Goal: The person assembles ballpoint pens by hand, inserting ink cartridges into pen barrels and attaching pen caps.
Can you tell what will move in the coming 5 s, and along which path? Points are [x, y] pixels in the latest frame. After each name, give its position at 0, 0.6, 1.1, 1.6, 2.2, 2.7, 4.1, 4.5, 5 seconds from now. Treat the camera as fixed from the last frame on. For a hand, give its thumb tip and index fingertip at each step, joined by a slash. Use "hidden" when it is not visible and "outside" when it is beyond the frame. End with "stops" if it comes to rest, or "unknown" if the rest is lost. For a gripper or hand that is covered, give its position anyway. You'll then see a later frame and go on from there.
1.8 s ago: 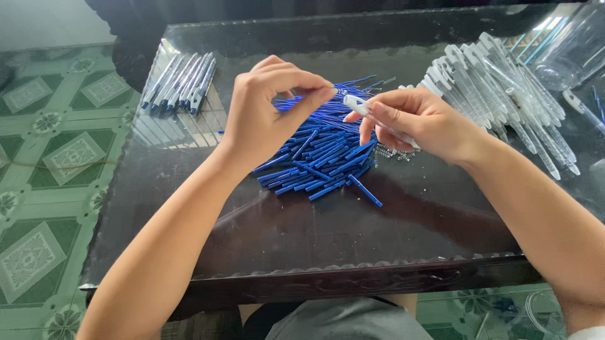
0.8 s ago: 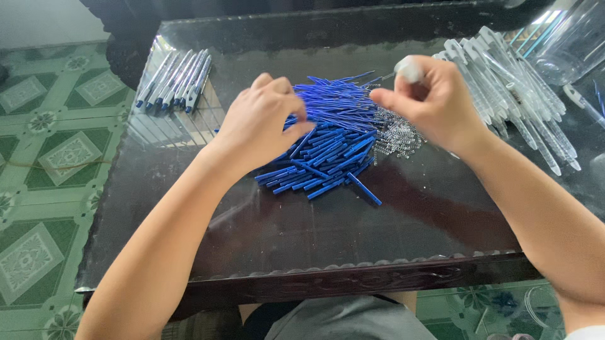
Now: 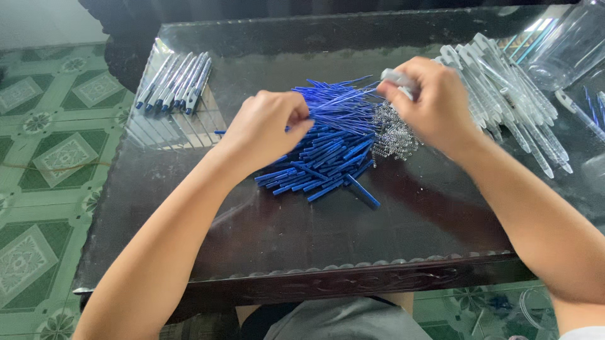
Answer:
clear pen barrel with white clip: [402, 83] [434, 66] [413, 90] [407, 89] [356, 129] [364, 141] [155, 80] [156, 76] [159, 84]
thin blue ink cartridge: [352, 94] [378, 80] [355, 96] [346, 89] hidden hidden hidden hidden hidden
left hand: [309, 122]/[302, 122] [310, 109]/[317, 99] [318, 96]/[328, 99] [309, 89]/[316, 93] [357, 140]/[362, 111] [347, 156]/[372, 100] [135, 81]/[134, 90] [139, 79]/[133, 89] [152, 78]/[147, 90]
right hand: [379, 88]/[390, 86] [407, 66]/[416, 77] [381, 96]/[384, 97] [386, 97]/[378, 98] [363, 136]/[351, 116] [352, 144]/[347, 132] [423, 69]/[429, 49] [420, 102]/[420, 91] [415, 111]/[415, 105]

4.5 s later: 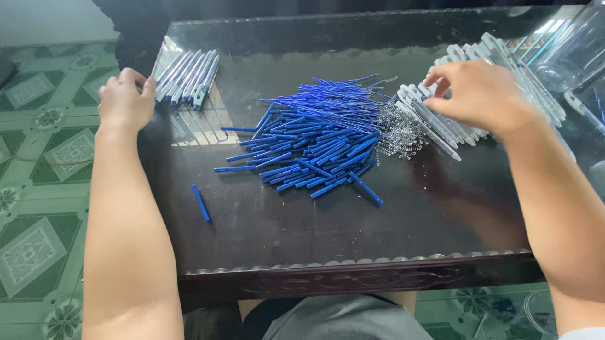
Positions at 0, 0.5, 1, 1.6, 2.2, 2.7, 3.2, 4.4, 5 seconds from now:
clear pen barrel with white clip: hidden hidden [428, 108] [409, 107] [398, 106] [394, 119] [401, 94] [407, 87] [400, 91]
left hand: [150, 76]/[144, 85] [162, 75]/[158, 87] [149, 62]/[140, 70] [273, 81]/[279, 82] [317, 122]/[315, 111] [313, 120]/[311, 118] [314, 114]/[310, 118] [321, 108]/[333, 107] [342, 126]/[358, 111]
right hand: [428, 102]/[428, 91] [422, 111]/[423, 105] [432, 104]/[429, 98] [395, 120]/[408, 125] [400, 121]/[396, 116] [391, 127]/[389, 124] [399, 102]/[396, 106] [392, 96]/[420, 109] [381, 111]/[377, 108]

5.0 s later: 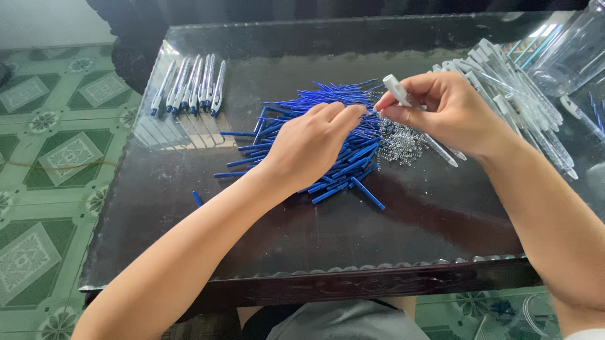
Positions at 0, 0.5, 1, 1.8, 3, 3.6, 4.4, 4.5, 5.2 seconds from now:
clear pen barrel with white clip: [401, 94] [391, 104] [390, 101] [389, 99] [457, 51] [454, 71] [436, 84] [425, 95] [463, 70]
thin blue ink cartridge: [371, 112] [363, 119] [363, 116] [362, 115] [404, 57] [392, 96] [376, 100] [372, 108] [390, 83]
left hand: [343, 130]/[359, 114] [349, 131]/[362, 112] [344, 127]/[360, 108] [327, 126]/[356, 102] [378, 193]/[372, 187] [335, 110]/[350, 109] [341, 119]/[358, 103] [345, 123]/[371, 103] [325, 102]/[359, 94]
right hand: [382, 115]/[378, 111] [371, 120]/[369, 121] [373, 117]/[371, 117] [374, 117]/[371, 115] [433, 58]/[434, 61] [425, 87]/[428, 85] [403, 90]/[416, 96] [392, 102]/[402, 106] [443, 74]/[436, 70]

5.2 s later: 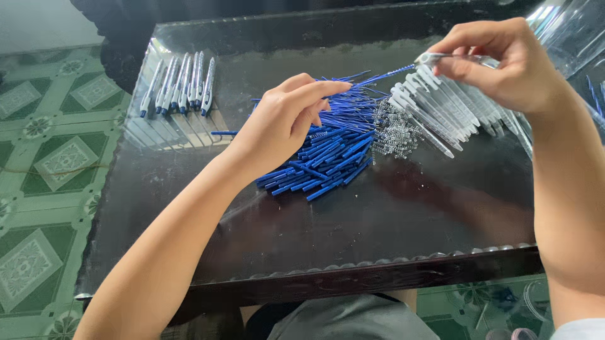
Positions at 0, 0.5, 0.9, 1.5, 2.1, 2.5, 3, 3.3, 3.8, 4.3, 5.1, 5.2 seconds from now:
clear pen barrel with white clip: [456, 60] [424, 79] [369, 114] [370, 117] [138, 24] [143, 79] [149, 84] stops
clear pen barrel with white clip: hidden hidden hidden hidden hidden hidden hidden [425, 109] [410, 90] [391, 110] [358, 131] [358, 130]
thin blue ink cartridge: [380, 77] [366, 94] hidden hidden hidden hidden hidden hidden hidden hidden hidden hidden
left hand: [314, 100]/[348, 90] [323, 107]/[349, 91] [342, 126]/[339, 111] [337, 123]/[321, 124] [126, 38]/[129, 66] [136, 98]/[135, 103] [142, 82]/[131, 103] [128, 69]/[125, 106] [129, 41]/[130, 68] [307, 126]/[309, 122] [321, 130]/[320, 131] [319, 130]/[319, 131]
right hand: [435, 65]/[428, 61] [399, 93]/[398, 73] [353, 119]/[355, 108] [355, 124]/[356, 111] [386, 95]/[390, 47] [406, 69]/[408, 44] [410, 105]/[409, 90] [415, 114]/[410, 97] [407, 91]/[405, 99] [390, 120]/[383, 116] [353, 136]/[352, 128] [351, 134]/[351, 125]

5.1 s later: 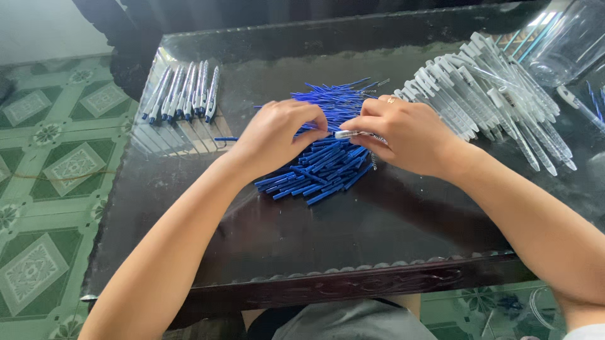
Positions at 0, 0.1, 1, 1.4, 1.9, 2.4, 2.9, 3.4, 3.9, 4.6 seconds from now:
clear pen barrel with white clip: [359, 135] [359, 134] [366, 125] [375, 104] [399, 93] [403, 91] [394, 102] [391, 115] [392, 115] [384, 123]
blue plastic pen plunger: hidden hidden hidden hidden hidden hidden [276, 116] [298, 134] [297, 125] [302, 115]
left hand: [323, 134]/[321, 135] [321, 134]/[321, 135] [329, 99]/[327, 103] [310, 115]/[311, 98] [310, 98]/[315, 101] [298, 83]/[303, 96] [286, 126]/[278, 113] [308, 143]/[304, 139] [306, 133]/[299, 128] [312, 121]/[307, 119]
right hand: [354, 140]/[353, 133] [352, 138]/[352, 130] [349, 130]/[340, 123] [362, 113]/[349, 72] [380, 101]/[369, 85] [383, 103]/[365, 89] [376, 113]/[357, 103] [376, 126]/[355, 119] [380, 126]/[355, 119] [372, 130]/[348, 121]

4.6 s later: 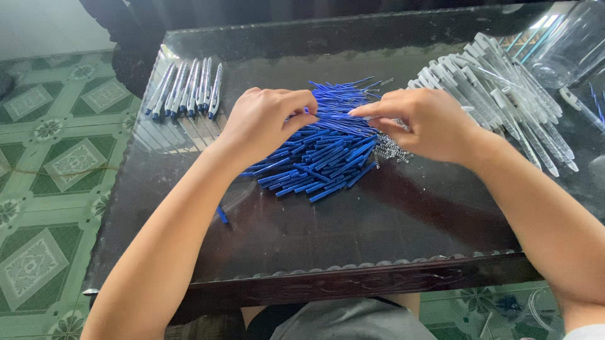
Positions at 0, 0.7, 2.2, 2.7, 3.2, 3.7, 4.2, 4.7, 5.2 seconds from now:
clear pen barrel with white clip: [388, 119] [367, 115] [366, 127] [366, 126] [234, 25] [159, 85] stops
clear pen barrel with white clip: hidden hidden hidden hidden hidden hidden [428, 113] [429, 116] [420, 102]
blue plastic pen plunger: [306, 110] [331, 114] [327, 127] [327, 126] hidden hidden hidden hidden hidden
left hand: [316, 117]/[311, 115] [330, 117]/[332, 114] [332, 133]/[314, 135] [333, 133]/[317, 130] [215, 45]/[203, 49] [144, 98]/[144, 102] [139, 76]/[135, 112] [131, 72]/[136, 103] [143, 78]/[142, 104]
right hand: [375, 126]/[352, 117] [366, 120]/[355, 105] [362, 132]/[348, 105] [363, 131]/[350, 101] [382, 103]/[386, 45] [420, 86]/[424, 89] [418, 110]/[413, 100] [420, 113]/[416, 103] [422, 101]/[432, 116]

